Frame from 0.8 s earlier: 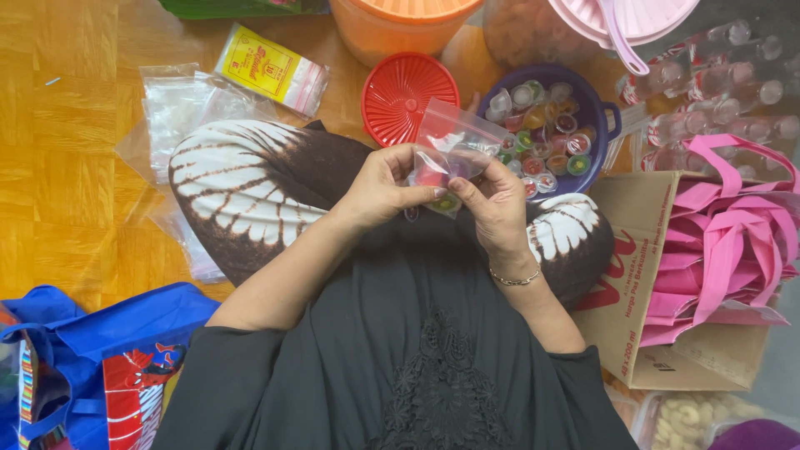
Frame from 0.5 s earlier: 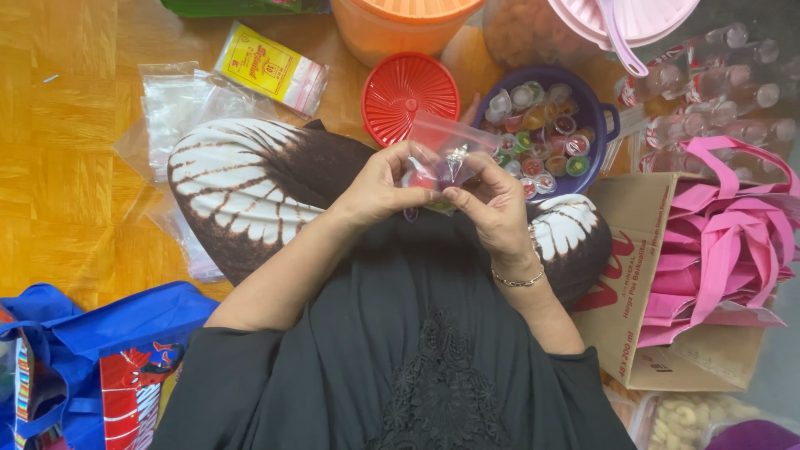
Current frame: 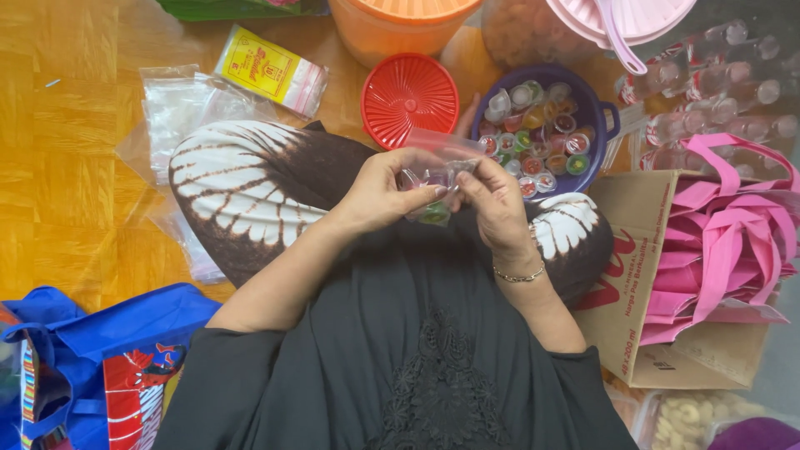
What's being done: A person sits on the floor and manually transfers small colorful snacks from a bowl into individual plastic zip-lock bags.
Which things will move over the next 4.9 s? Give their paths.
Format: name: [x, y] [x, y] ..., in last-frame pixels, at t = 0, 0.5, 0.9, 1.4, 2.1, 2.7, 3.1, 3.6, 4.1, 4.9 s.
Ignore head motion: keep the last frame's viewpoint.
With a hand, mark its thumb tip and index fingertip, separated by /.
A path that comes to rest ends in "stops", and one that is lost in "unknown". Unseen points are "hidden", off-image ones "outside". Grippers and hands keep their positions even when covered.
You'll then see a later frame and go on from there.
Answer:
zip-lock bag filled with jelly cups: [436, 179] [432, 197] [431, 193] [362, 156] [285, 71] [307, 74] [329, 55] stops
left hand: [440, 195]/[438, 167] [427, 163]/[437, 195] [424, 170]/[430, 192] [337, 113]/[355, 129] [275, 70]/[266, 66] [297, 68]/[271, 48] [286, 69]/[270, 61] [316, 103]/[294, 81] [316, 91]/[292, 80] [323, 97]/[289, 77]
right hand: [459, 173]/[451, 155] [464, 169]/[461, 172] [450, 181]/[449, 177] [445, 148]/[440, 165] [307, 84]/[311, 48] [324, 76]/[330, 37] [331, 104]/[321, 90] [328, 120]/[333, 124] [328, 109]/[333, 120] [337, 108]/[338, 108]

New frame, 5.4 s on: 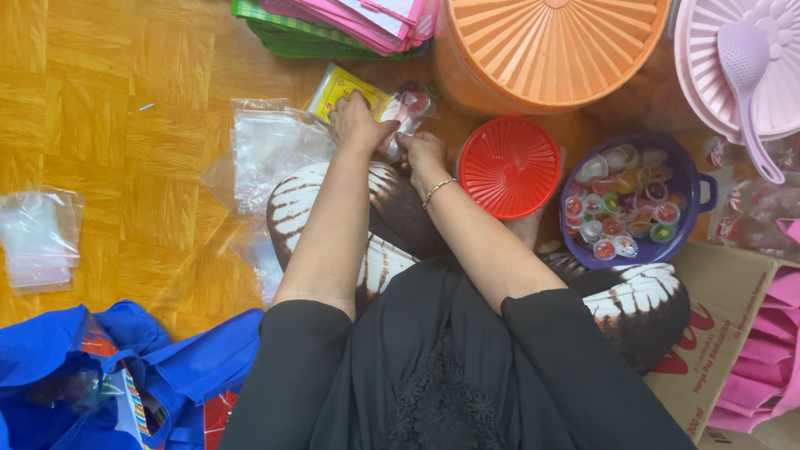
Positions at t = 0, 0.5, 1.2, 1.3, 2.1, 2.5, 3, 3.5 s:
empty small zip-lock bag: hidden [391, 150] [507, 188] [505, 188] [511, 253] [520, 239] [525, 252] [522, 249]
left hand: [394, 125]/[364, 105] [394, 130]/[359, 102] [501, 180]/[477, 180] [517, 204]/[492, 196] [515, 243]/[509, 241] [524, 246]/[509, 244] [515, 249]/[507, 251] [525, 248]/[507, 251]
right hand: [402, 136]/[407, 141] [392, 148]/[403, 152] [500, 194]/[512, 199] [502, 197]/[511, 205] [513, 249]/[512, 254] [504, 244]/[514, 248] [515, 261]/[526, 264] [515, 248]/[522, 253]

